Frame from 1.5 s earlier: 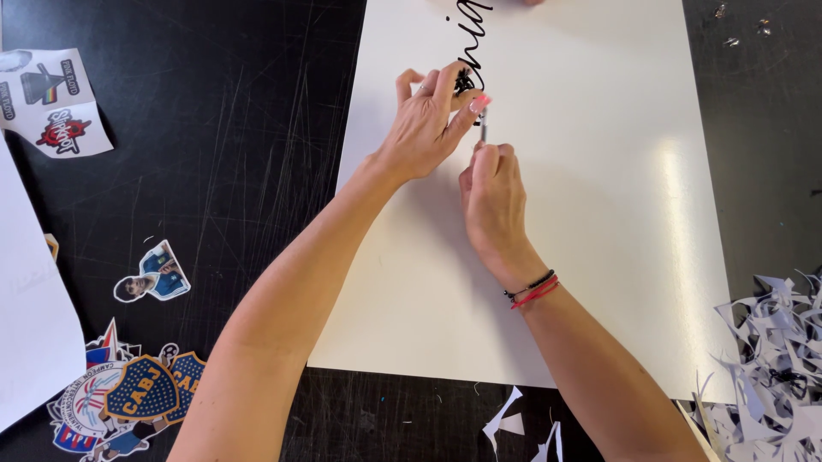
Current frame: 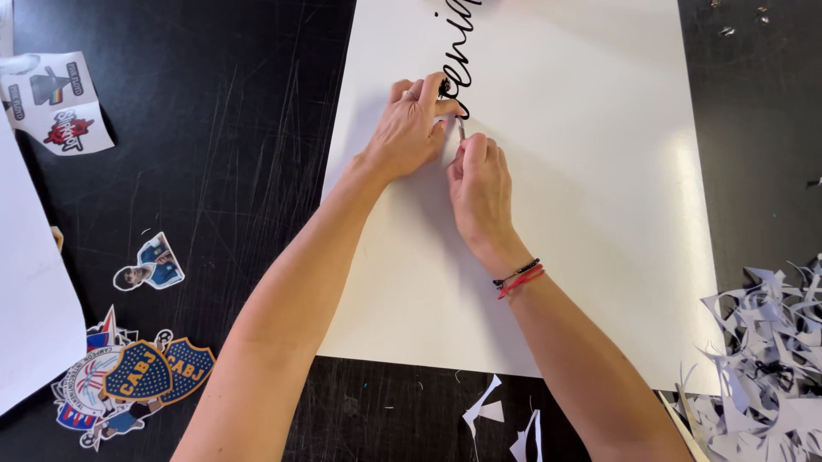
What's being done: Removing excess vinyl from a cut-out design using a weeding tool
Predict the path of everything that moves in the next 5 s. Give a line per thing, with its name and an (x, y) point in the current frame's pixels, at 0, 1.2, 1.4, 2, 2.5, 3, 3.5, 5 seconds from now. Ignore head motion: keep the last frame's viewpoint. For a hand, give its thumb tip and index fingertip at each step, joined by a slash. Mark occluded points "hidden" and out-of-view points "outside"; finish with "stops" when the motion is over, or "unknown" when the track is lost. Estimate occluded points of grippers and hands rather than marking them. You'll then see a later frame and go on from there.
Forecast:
silver craft knife: (462, 136) (524, 130) (520, 128) (522, 126) (515, 128) (515, 127) (520, 124) (502, 46)
wad of black vinyl scraps: (446, 87) (462, 104) (466, 99) (460, 68) (398, 24) hidden hidden (389, 43)
left hand: (436, 124)/(444, 84) (460, 118)/(460, 114) (454, 112)/(449, 108) (440, 81)/(451, 86) (408, 32)/(417, 38) (483, 101)/(452, 96) (461, 84)/(444, 94) (405, 34)/(409, 55)
right hand: (464, 167)/(466, 157) (539, 137)/(538, 136) (532, 134)/(534, 138) (530, 126)/(515, 121) (513, 124)/(509, 124) (515, 121)/(511, 123) (517, 125)/(513, 127) (512, 25)/(504, 45)

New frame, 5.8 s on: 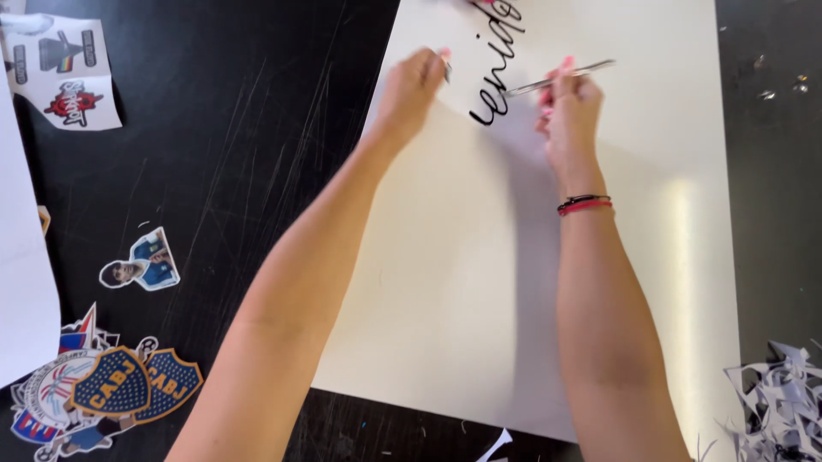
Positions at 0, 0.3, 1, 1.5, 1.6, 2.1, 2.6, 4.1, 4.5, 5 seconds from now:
silver craft knife: (559, 78) (531, 82) (523, 78) (514, 79) (516, 82) (519, 76) (516, 75) (516, 85) (550, 82) (522, 74)
wad of black vinyl scraps: (446, 71) (458, 73) (446, 71) (451, 76) (458, 77) (452, 83) (457, 83) (455, 86) (455, 49) (457, 76)
left hand: (442, 47)/(421, 77) (461, 61)/(445, 96) (467, 89)/(455, 86) (464, 71)/(444, 95) (468, 71)/(438, 94) (478, 101)/(443, 99) (485, 100)/(447, 96) (477, 103)/(445, 106) (440, 68)/(460, 62) (482, 103)/(448, 96)
right hand: (568, 57)/(548, 76) (535, 61)/(517, 83) (525, 63)/(508, 84) (523, 60)/(507, 82) (523, 59)/(508, 82) (520, 56)/(508, 80) (517, 58)/(505, 82) (526, 63)/(505, 93) (530, 80)/(513, 83) (530, 53)/(510, 81)

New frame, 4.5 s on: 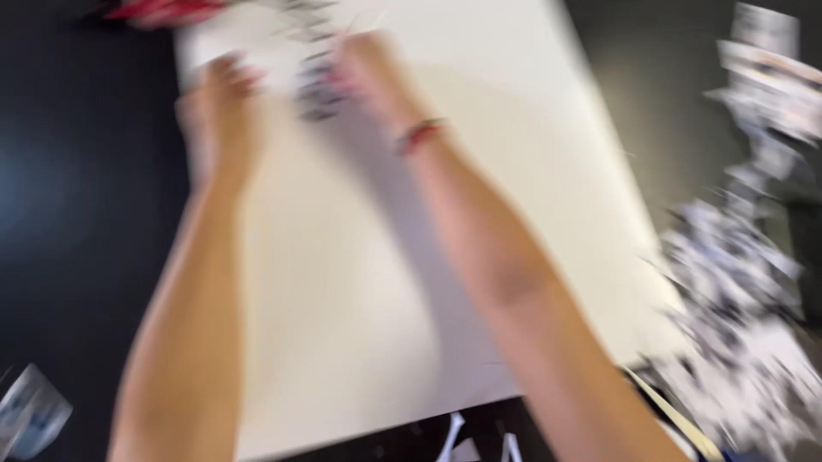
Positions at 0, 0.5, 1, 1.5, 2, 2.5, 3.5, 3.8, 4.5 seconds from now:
silver craft knife: (352, 56) (315, 65) (311, 65) (314, 63) (332, 51) (303, 97) (306, 62) (327, 70) (320, 38)
wad of black vinyl scraps: (239, 71) (253, 99) (256, 97) (261, 96) (217, 93) (187, 94) (289, 98) (227, 41) (206, 65)
left hand: (237, 96)/(252, 81) (295, 112)/(258, 122) (298, 112)/(256, 117) (300, 115)/(261, 117) (226, 84)/(241, 105) (177, 79)/(210, 105) (298, 107)/(287, 125) (235, 54)/(233, 75) (224, 58)/(220, 98)
right hand: (330, 64)/(318, 75) (308, 40)/(309, 77) (302, 46)/(306, 81) (305, 44)/(309, 77) (326, 22)/(325, 40) (281, 124)/(289, 100) (280, 85)/(305, 71) (302, 94)/(313, 79) (307, 28)/(309, 50)

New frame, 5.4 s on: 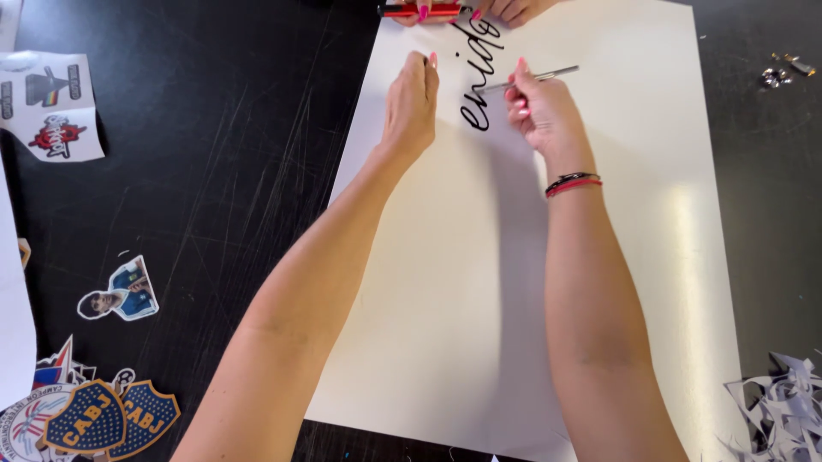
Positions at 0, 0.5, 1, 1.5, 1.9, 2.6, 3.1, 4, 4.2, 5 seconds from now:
wad of black vinyl scraps: (426, 60) (434, 62) (443, 63) (451, 65) (438, 89) (451, 86) (443, 88) (434, 76) (442, 89) (434, 78)
left hand: (432, 61)/(422, 85) (454, 79)/(441, 101) (447, 67)/(440, 99) (461, 66)/(442, 104) (441, 90)/(448, 93) (477, 99)/(445, 101) (476, 102)/(445, 99) (471, 77)/(443, 93) (476, 105)/(447, 99) (459, 82)/(440, 90)
right hand: (516, 61)/(511, 83) (511, 63)/(501, 89) (506, 68)/(496, 95) (508, 68)/(496, 92) (509, 69)/(500, 95) (508, 67)/(494, 98) (510, 65)/(495, 96) (521, 59)/(502, 86) stops

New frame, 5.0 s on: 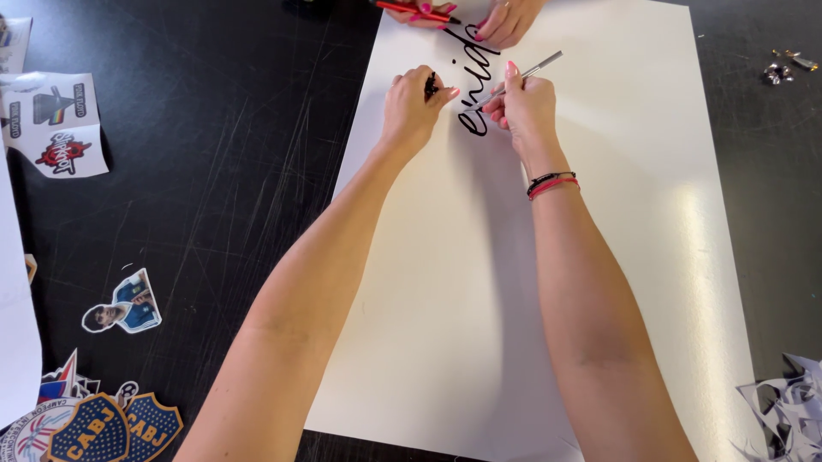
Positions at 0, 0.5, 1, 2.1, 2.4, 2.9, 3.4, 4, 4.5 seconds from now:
silver craft knife: (519, 80) (513, 81) (514, 82) (504, 89) (484, 107) (493, 91) (481, 107) (493, 102) (495, 104)
wad of black vinyl scraps: (430, 86) (443, 95) hidden (414, 62) (414, 65) (422, 68) (421, 75) (451, 102) (468, 118)
left hand: (455, 89)/(437, 97) (476, 116)/(446, 107) (472, 105)/(448, 99) (423, 55)/(419, 75) (423, 57)/(419, 77) (432, 63)/(426, 82) (424, 70)/(426, 80) (463, 104)/(467, 103) (469, 121)/(470, 127)
right hand: (511, 65)/(494, 95) (505, 65)/(489, 97) (507, 66)/(489, 97) (481, 85)/(483, 83) (469, 102)/(474, 95) (500, 93)/(494, 86) (485, 121)/(474, 111) (489, 109)/(485, 101) (481, 107)/(489, 100)

